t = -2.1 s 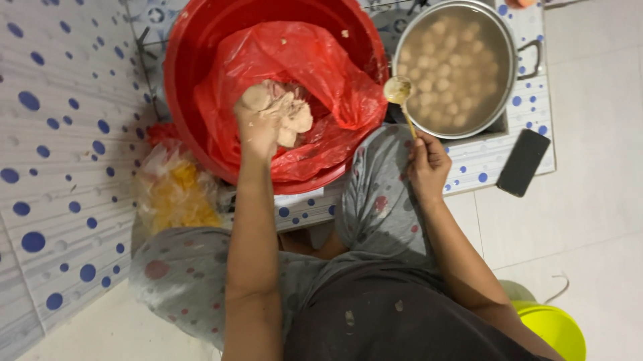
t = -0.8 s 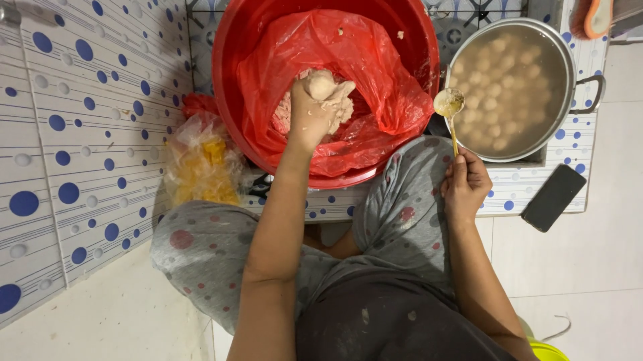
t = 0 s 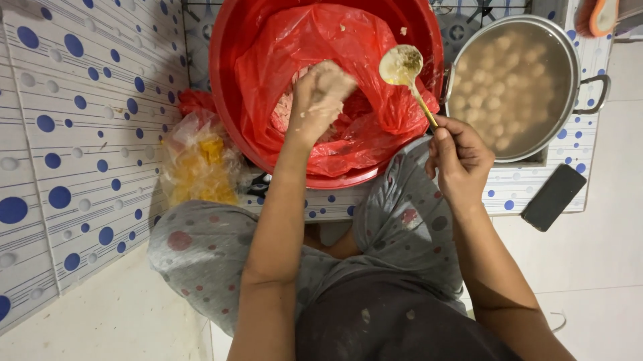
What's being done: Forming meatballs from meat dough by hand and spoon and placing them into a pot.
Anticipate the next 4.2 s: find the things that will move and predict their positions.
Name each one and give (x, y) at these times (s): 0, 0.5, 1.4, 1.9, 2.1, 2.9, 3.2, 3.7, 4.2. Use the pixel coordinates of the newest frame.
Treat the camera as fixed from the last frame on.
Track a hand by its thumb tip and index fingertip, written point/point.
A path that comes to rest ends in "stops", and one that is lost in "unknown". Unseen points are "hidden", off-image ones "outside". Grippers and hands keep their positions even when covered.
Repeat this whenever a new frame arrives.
gold metal spoon: (412, 86) (366, 72) (478, 81) (534, 66) (573, 91) (584, 116) (558, 123) (505, 101) (508, 96)
handful of pale meat dough: (323, 90) (329, 90) (316, 103) (310, 108) (313, 108) (322, 99) (310, 109) (332, 104) (335, 107)
pale meatball: hidden (329, 81) (468, 67) hidden hidden hidden hidden hidden hidden
left hand: (358, 79)/(339, 94) (366, 85)/(348, 83) (327, 119)/(316, 111) (322, 130)/(319, 94) (325, 129)/(318, 109) (334, 98)/(322, 91) (323, 94)/(309, 97) (342, 86)/(337, 82) (336, 74)/(340, 86)
right hand: (442, 130)/(434, 120) (412, 119)/(401, 102) (496, 117)/(488, 119) (541, 99)/(538, 91) (573, 124)/(567, 118) (578, 153)/(578, 142) (566, 154)/(565, 144) (511, 141)/(507, 133) (512, 136)/(508, 132)

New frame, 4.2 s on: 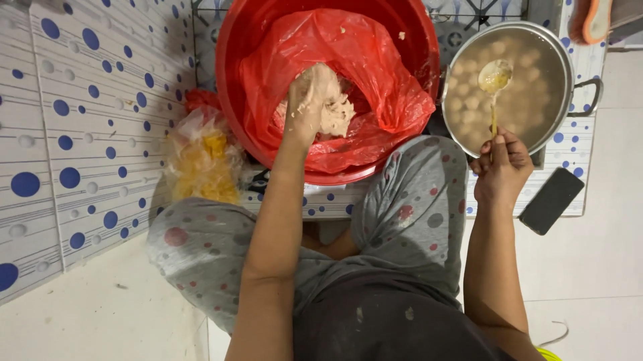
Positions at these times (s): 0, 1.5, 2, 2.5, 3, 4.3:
gold metal spoon: (494, 96) (386, 77) (342, 78) (418, 107) (552, 108) (409, 109)
handful of pale meat dough: (328, 102) (320, 90) (317, 100) (316, 98) (306, 113) (318, 107)
pale meatball: hidden hidden (318, 82) (404, 92) hidden hidden
left hand: (328, 71)/(333, 83) (355, 91)/(340, 72) (345, 85)/(336, 87) (337, 102)/(330, 98) (311, 132)/(300, 113) (308, 74)/(314, 87)
right hand: (499, 135)/(495, 131) (420, 120)/(413, 106) (385, 116)/(372, 101) (445, 139)/(438, 131) (551, 142)/(548, 134) (427, 143)/(423, 133)

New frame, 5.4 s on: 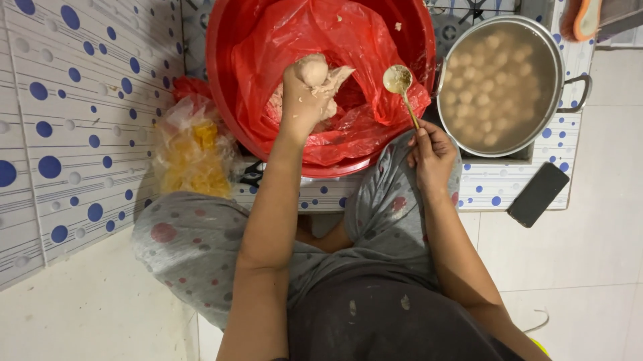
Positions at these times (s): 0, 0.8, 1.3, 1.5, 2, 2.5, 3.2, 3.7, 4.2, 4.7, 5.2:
gold metal spoon: (404, 95) (411, 83) (350, 62) (344, 72) (389, 98) (504, 51) (538, 116) (552, 109) (468, 95) (451, 87) (451, 86)
handful of pale meat dough: (318, 92) (315, 81) (320, 89) (317, 93) (315, 94) (304, 104) (318, 96) (317, 100) (324, 93) (329, 89) (330, 85)
pale meatball: (313, 71) (317, 73) (318, 74) (318, 73) (373, 87) (487, 45) hidden hidden hidden hidden hidden
left hand: (349, 72)/(324, 85) (336, 59)/(331, 75) (349, 79)/(337, 77) (345, 80)/(340, 79) (330, 96)/(323, 96) (314, 120)/(302, 112) (327, 83)/(322, 76) (340, 93)/(325, 88) (348, 81)/(336, 71) (361, 75)/(352, 66) (363, 69)/(348, 78)
right hand: (421, 128)/(416, 120) (428, 120)/(424, 111) (395, 108)/(385, 93) (385, 114)/(374, 99) (419, 125)/(414, 119) (513, 83)/(509, 76) (541, 141)/(537, 137) (553, 140)/(552, 131) (474, 134)/(471, 126) (457, 127)/(455, 118) (457, 127)/(453, 118)

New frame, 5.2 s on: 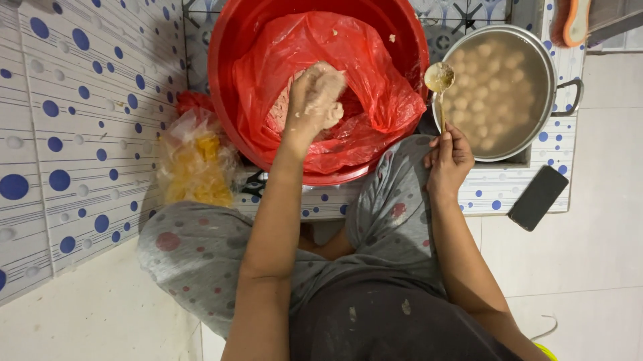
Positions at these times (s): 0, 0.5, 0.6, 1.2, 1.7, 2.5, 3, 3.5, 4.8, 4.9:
gold metal spoon: (441, 94) (443, 69) (438, 61) (345, 78) (381, 118) (494, 114) (417, 109) stops
handful of pale meat dough: (321, 96) (321, 100) (321, 99) (323, 108) (318, 106) (295, 119) (313, 99) (318, 101) (328, 95) (331, 92)
pale meatball: hidden (315, 83) (319, 78) (320, 88) (365, 105) hidden hidden hidden hidden hidden
left hand: (352, 81)/(339, 89) (349, 86)/(323, 99) (345, 84)/(332, 85) (355, 94)/(343, 94) (332, 107)/(330, 101) (301, 134)/(293, 132) (321, 89)/(314, 83) (325, 80)/(318, 87) (354, 84)/(338, 97) (342, 74)/(338, 90)
right hand: (448, 133)/(444, 124) (452, 116)/(449, 106) (450, 110)/(446, 100) (387, 122)/(377, 106) (412, 143)/(406, 137) (501, 143)/(497, 140) (429, 146)/(426, 135) stops

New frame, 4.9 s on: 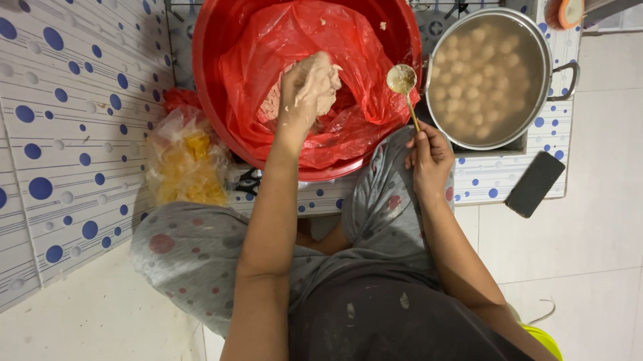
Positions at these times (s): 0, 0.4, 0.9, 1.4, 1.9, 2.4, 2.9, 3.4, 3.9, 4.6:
gold metal spoon: (407, 95) (410, 94) (402, 66) (340, 85) (434, 104) (520, 105) (357, 125) (373, 99) (382, 88) (385, 86)
handful of pale meat dough: (320, 84) (315, 90) (315, 82) (318, 101) (313, 96) (309, 98) (324, 92) (297, 89) (315, 94) (331, 91)
pale meatball: (313, 72) (312, 79) (314, 80) (316, 82) (420, 91) hidden hidden hidden hidden hidden
left hand: (330, 65)/(327, 83) (345, 78)/(318, 95) (349, 88)/(335, 67) (344, 86)/(334, 96) (325, 100)/(325, 98) (318, 94)/(318, 97) (348, 87)/(337, 70) (313, 82)/(305, 76) (320, 68)/(326, 80) (345, 71)/(338, 93)
right hand: (421, 132)/(417, 122) (424, 131)/(421, 121) (430, 112)/(425, 100) (381, 121)/(371, 108) (457, 138)/(450, 133) (521, 141)/(517, 131) (390, 141)/(385, 144) (399, 127)/(391, 128) (402, 119)/(395, 115) (405, 116)/(398, 118)

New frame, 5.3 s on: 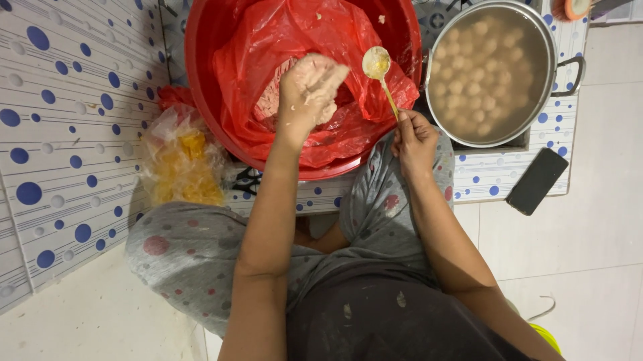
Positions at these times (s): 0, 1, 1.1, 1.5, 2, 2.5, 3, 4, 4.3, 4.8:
gold metal spoon: (383, 81) (344, 65) (338, 68) (354, 109) (499, 57) (359, 122) (371, 113) (480, 170) (480, 165) (446, 148)
handful of pale meat dough: (316, 86) (315, 101) (313, 101) (306, 98) (308, 96) (322, 87) (299, 87) (287, 93) (295, 85) (303, 110)
pale meatball: hidden (313, 78) (310, 79) (337, 99) (480, 55) hidden hidden hidden hidden hidden
left hand: (343, 73)/(336, 78) (348, 82)/(327, 87) (344, 81)/(325, 92) (327, 101)/(324, 94) (321, 95)/(317, 95) (350, 78)/(332, 71) (302, 60)/(302, 68) (306, 102)/(291, 94) (314, 72)/(305, 56) (335, 99)/(312, 106)
right hand: (403, 113)/(395, 113) (387, 111)/(386, 98) (382, 112)/(380, 100) (393, 129)/(388, 132) (505, 88)/(502, 84) (394, 139)/(386, 139) (407, 138)/(399, 135) (483, 207)/(473, 204) (483, 206)/(471, 201) (455, 189)/(440, 185)

